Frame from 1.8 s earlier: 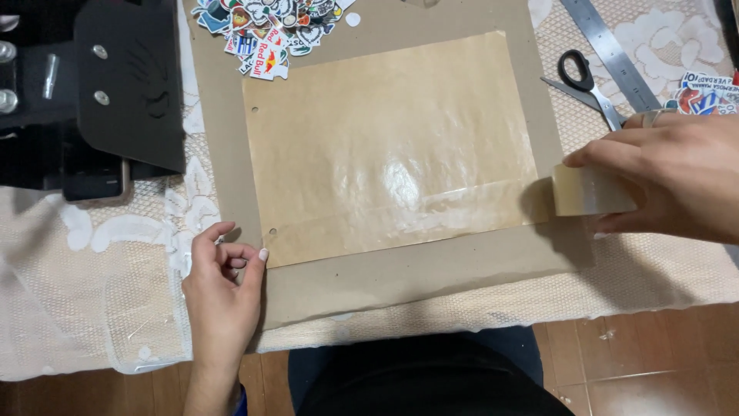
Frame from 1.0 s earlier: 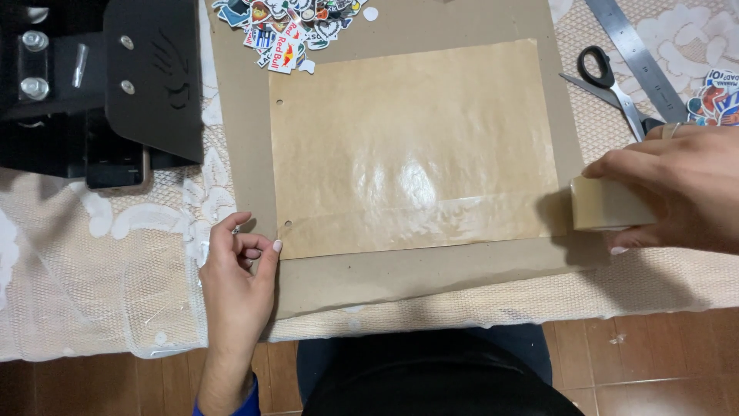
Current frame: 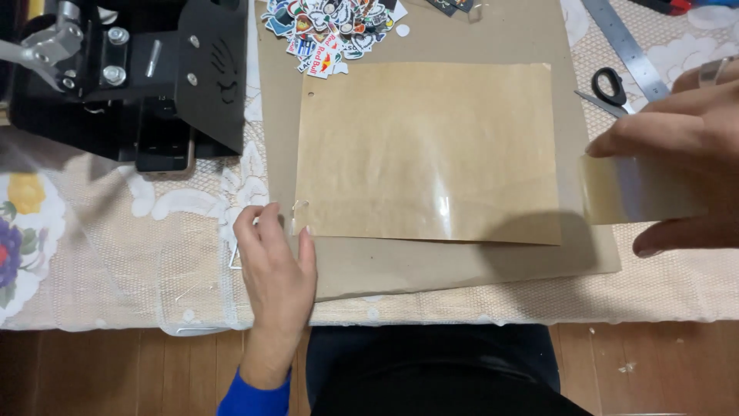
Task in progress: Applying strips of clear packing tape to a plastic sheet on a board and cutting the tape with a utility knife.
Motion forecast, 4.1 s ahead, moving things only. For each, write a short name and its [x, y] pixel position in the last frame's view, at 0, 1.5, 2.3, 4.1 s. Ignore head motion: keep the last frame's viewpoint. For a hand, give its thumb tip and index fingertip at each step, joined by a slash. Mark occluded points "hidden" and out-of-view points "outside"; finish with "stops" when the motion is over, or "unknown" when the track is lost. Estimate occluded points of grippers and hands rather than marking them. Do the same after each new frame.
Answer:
roll of clear packing tape: [641, 190] [362, 171] [113, 155] outside
glossy brown sheet with punched holes: [430, 153] [477, 175] [432, 158] [439, 134]
left hand: [301, 230]/[276, 205] [588, 299]/[552, 200] [584, 300]/[548, 202] [568, 239]/[559, 168]
right hand: [647, 261]/[596, 144] [292, 211]/[282, 134] [33, 238]/outside outside

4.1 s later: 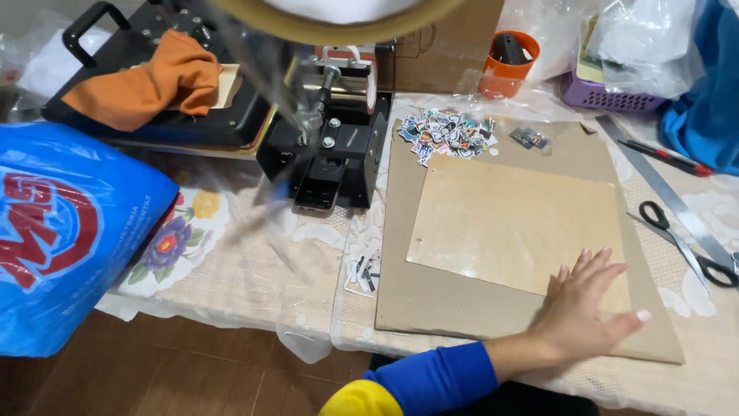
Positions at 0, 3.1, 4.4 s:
roll of clear packing tape: [341, 14] [730, 359] [715, 342]
left hand: [633, 307]/[619, 263] [404, 240]/[403, 233] [398, 244]/[395, 239]
right hand: [587, 132]/[587, 49] outside [727, 371]/[710, 309]

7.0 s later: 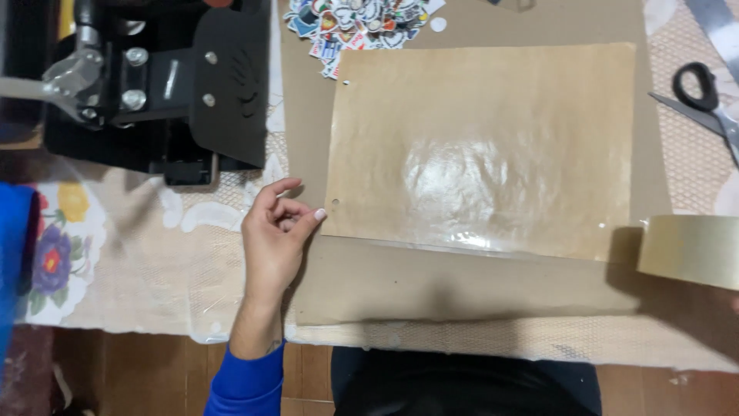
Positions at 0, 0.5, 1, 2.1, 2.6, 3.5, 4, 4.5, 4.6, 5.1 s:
roll of clear packing tape: hidden hidden [731, 261] hidden hidden [726, 254] [722, 251] [721, 246] [724, 248] outside
left hand: [321, 215]/[296, 182] [323, 212]/[303, 185] [326, 212]/[306, 188] [317, 213]/[309, 192] [406, 268]/[353, 200] [549, 323]/[518, 220] [555, 333]/[543, 231] [576, 339]/[571, 235] [576, 338]/[589, 235] [572, 341]/[589, 241]

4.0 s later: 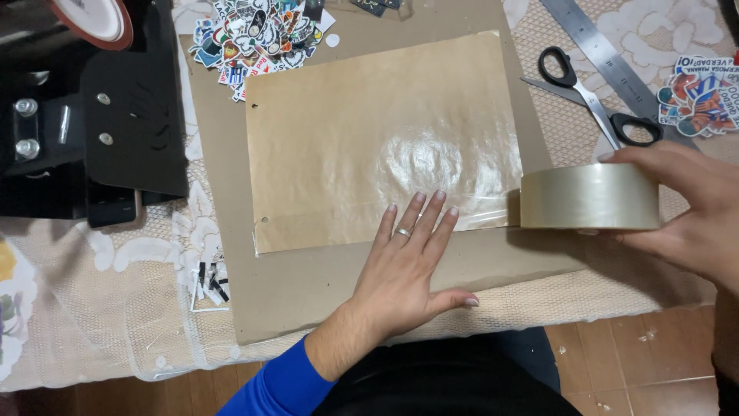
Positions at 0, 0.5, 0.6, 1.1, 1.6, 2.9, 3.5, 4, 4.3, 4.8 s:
roll of clear packing tape: [589, 198] [598, 194] [602, 196] [630, 200] [630, 200] [622, 195] [623, 175] [612, 173] stops
left hand: [477, 299]/[454, 207] [489, 300]/[477, 207] [489, 299]/[490, 204] [487, 302]/[492, 209] [513, 220]/[535, 143] [494, 284]/[531, 206] [500, 285]/[528, 200] [508, 284]/[537, 199] [506, 287]/[536, 201] [503, 289]/[530, 197]
right hand: [601, 231]/[609, 159] [613, 229]/[627, 164] [618, 231]/[633, 163] [647, 227]/[660, 169] [655, 221]/[656, 166] [648, 218]/[634, 164] [661, 212]/[643, 128] [662, 44]/[653, 35] outside [709, 68]/[728, 29]

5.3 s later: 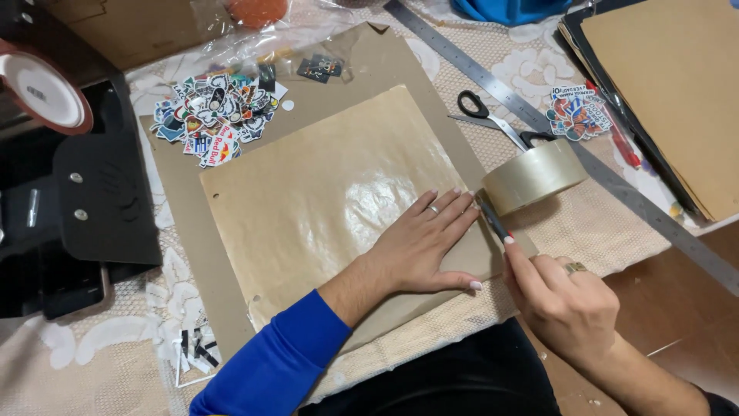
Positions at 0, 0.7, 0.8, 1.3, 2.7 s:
roll of clear packing tape: [533, 176] [533, 176] [533, 176] [535, 179] [465, 153]
red and black utility knife: [499, 229] [536, 263] [604, 260] [585, 139] [537, 107]
left hand: [478, 289]/[477, 206] [477, 288]/[476, 208] [477, 287]/[478, 207] [473, 288]/[480, 213] [405, 177]/[406, 167]
right hand: [509, 253]/[513, 244] [552, 280]/[550, 262] [626, 275]/[646, 237] [565, 200]/[541, 131] [492, 172]/[488, 117]

